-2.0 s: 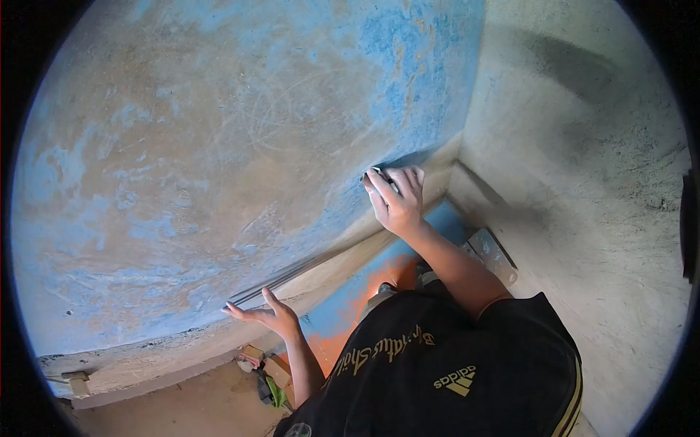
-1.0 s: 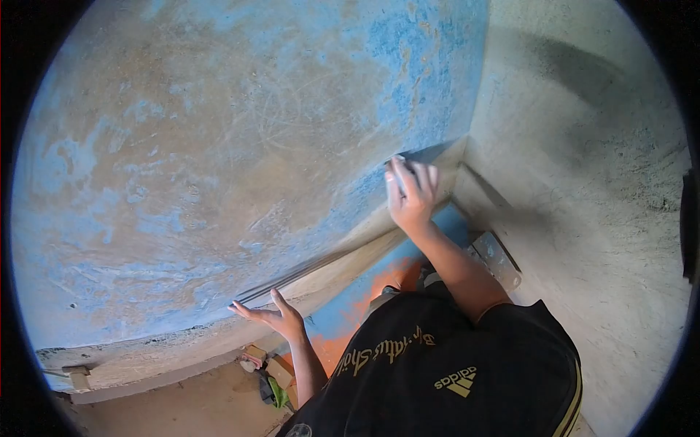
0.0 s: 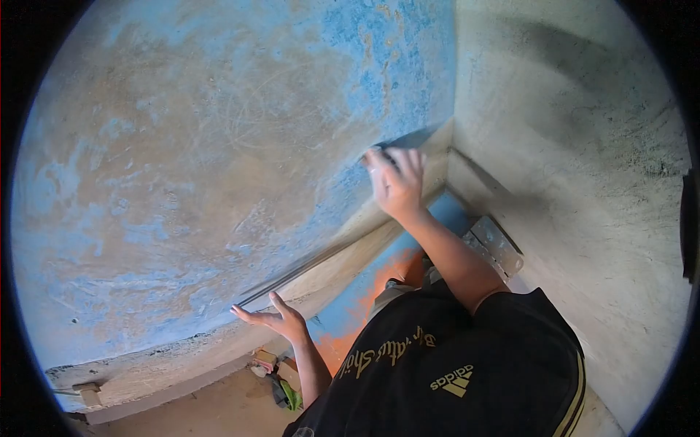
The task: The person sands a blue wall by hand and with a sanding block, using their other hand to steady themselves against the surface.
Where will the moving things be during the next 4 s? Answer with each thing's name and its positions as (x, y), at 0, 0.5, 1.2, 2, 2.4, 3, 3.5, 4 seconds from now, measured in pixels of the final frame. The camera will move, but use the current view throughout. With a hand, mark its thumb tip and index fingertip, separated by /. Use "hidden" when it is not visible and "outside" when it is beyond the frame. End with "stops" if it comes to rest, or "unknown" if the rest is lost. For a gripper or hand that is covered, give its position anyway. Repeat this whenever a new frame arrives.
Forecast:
folded sandpaper: (378, 157) (369, 165) (358, 176) (365, 170) (353, 183) (345, 188) (385, 153) (363, 167)
left hand: (270, 292)/(231, 306) (255, 305)/(221, 318) (240, 309)/(212, 322) (245, 303)/(213, 321) stops
right hand: (373, 162)/(368, 149) (368, 170)/(364, 156) (355, 184)/(351, 170) (361, 177)/(359, 163) (354, 186)/(351, 174) (350, 185)/(345, 173) (381, 161)/(383, 147) (361, 174)/(362, 162)

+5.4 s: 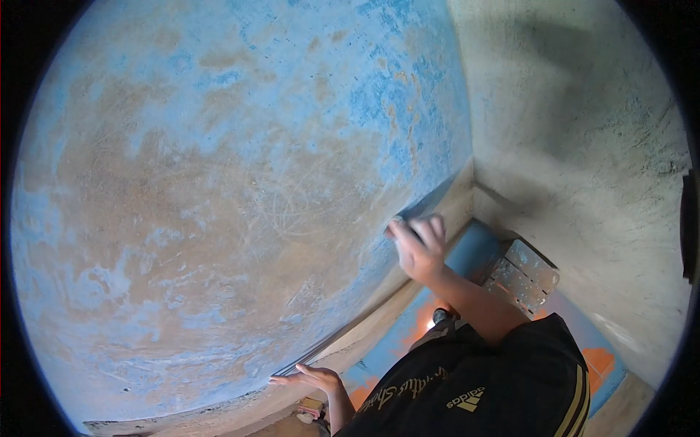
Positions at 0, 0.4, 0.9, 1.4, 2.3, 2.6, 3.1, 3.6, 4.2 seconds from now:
folded sandpaper: (398, 227) (411, 215) (413, 210) (381, 247) (323, 299) (300, 313) (320, 298) (315, 304) (310, 303)
left hand: (294, 363)/(270, 376) (289, 356)/(272, 373) (287, 369)/(256, 385) (261, 383)/(237, 397) (271, 379)/(242, 392) (272, 380)/(243, 392) (272, 380)/(242, 397) stops
right hand: (396, 230)/(393, 221) (409, 220)/(407, 208) (407, 219)/(406, 205) (380, 253)/(377, 240) (327, 301)/(322, 288) (309, 315)/(296, 304) (316, 300)/(300, 291) (309, 307)/(295, 298) (311, 303)/(296, 296)

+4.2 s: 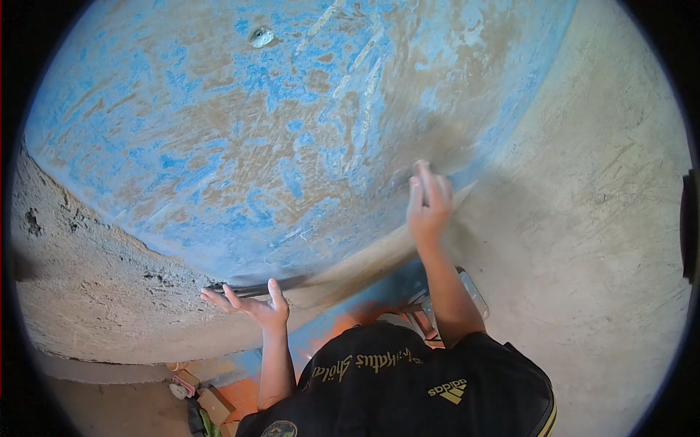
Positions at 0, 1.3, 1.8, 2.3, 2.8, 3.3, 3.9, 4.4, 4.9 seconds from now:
folded sandpaper: (421, 176) (432, 170) (445, 157) (474, 154) (470, 156) (465, 157) (456, 160) (464, 156) (456, 159)
left hand: (267, 277)/(221, 283) (264, 273)/(224, 279) (282, 261)/(239, 270) (327, 242)/(280, 251) (349, 239)/(309, 238) (353, 244)/(313, 240) (356, 240)/(318, 234) (352, 245)/(317, 237) (351, 252)/(316, 245)
right hand: (414, 179)/(418, 163) (425, 175)/(429, 159) (440, 163)/(443, 147) (467, 161)/(471, 147) (467, 163)/(469, 148) (463, 164)/(467, 150) (453, 169)/(458, 152) stops

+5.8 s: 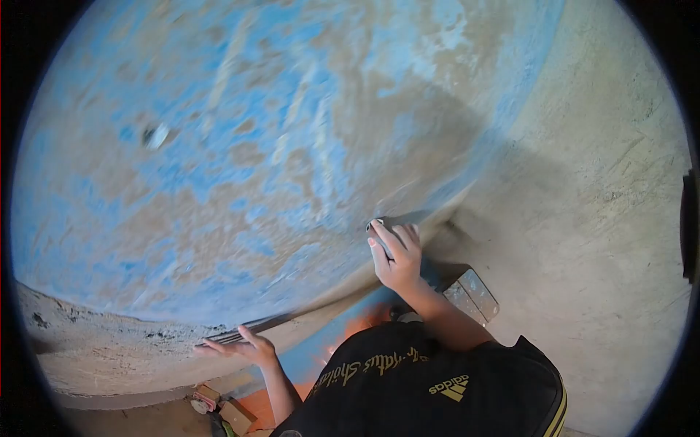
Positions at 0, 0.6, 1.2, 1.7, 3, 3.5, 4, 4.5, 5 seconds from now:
folded sandpaper: (377, 232) (346, 242) (308, 259) (315, 253) (324, 247) (323, 247) (325, 249) (319, 254) (311, 263)
left hand: (238, 324)/(200, 340) (249, 338)/(210, 339) stops
right hand: (374, 237)/(375, 219) (337, 246)/(340, 230) (307, 268)/(298, 253) (308, 263)/(302, 248) (320, 258)/(315, 241) (320, 258)/(316, 239) (318, 262)/(315, 244) (317, 263)/(314, 246) (315, 268)/(311, 252)

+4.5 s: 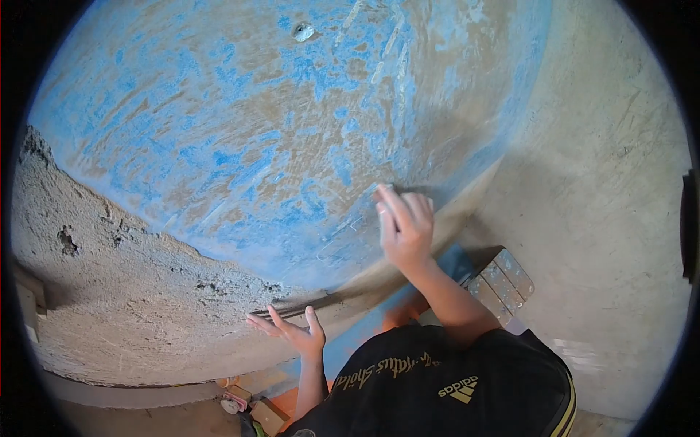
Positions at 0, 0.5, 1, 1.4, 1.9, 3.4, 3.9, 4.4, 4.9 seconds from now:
folded sandpaper: (384, 196) (375, 207) (458, 107) (469, 79) (479, 50) (502, 117) (458, 102) (478, 91) (480, 91)
right hand: (381, 206)/(380, 186) (378, 214)/(377, 194) (454, 116)/(447, 101) (472, 90)/(466, 71) (490, 66)/(482, 44) (495, 123)/(500, 118) (439, 116)/(445, 101) (457, 104)/(467, 90) (461, 104)/(469, 91)

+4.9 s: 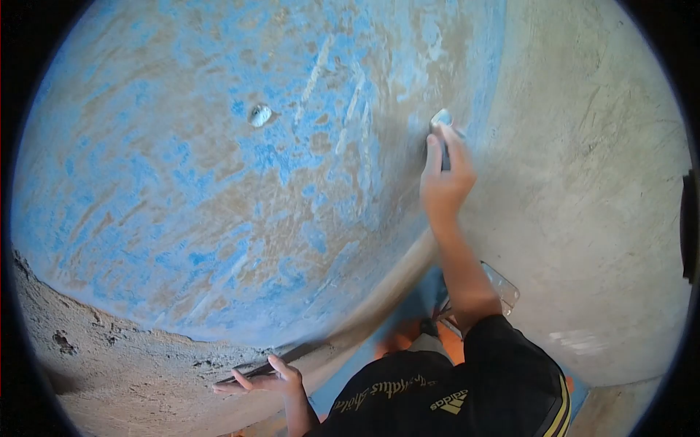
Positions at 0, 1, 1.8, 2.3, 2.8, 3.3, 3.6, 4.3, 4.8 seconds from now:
folded sandpaper: (443, 131) (425, 149) (443, 133) (439, 120) (438, 124) (473, 91) (474, 79) (465, 135) (476, 123)
left hand: (266, 354)/(227, 368) (267, 352)/(229, 366) (264, 352)/(231, 365) (273, 353)/(240, 367) (318, 319)/(284, 333) (360, 285)/(325, 293) (367, 284)/(333, 293) (372, 285)/(338, 294) (380, 278)/(343, 285)
right hand: (424, 147)/(431, 133) (408, 160)/(416, 138) (424, 142)/(429, 124) (417, 135)/(422, 115) (428, 146)/(425, 128) (460, 106)/(458, 93) (461, 97)/(461, 83) (456, 149)/(455, 137) (467, 135)/(464, 124)

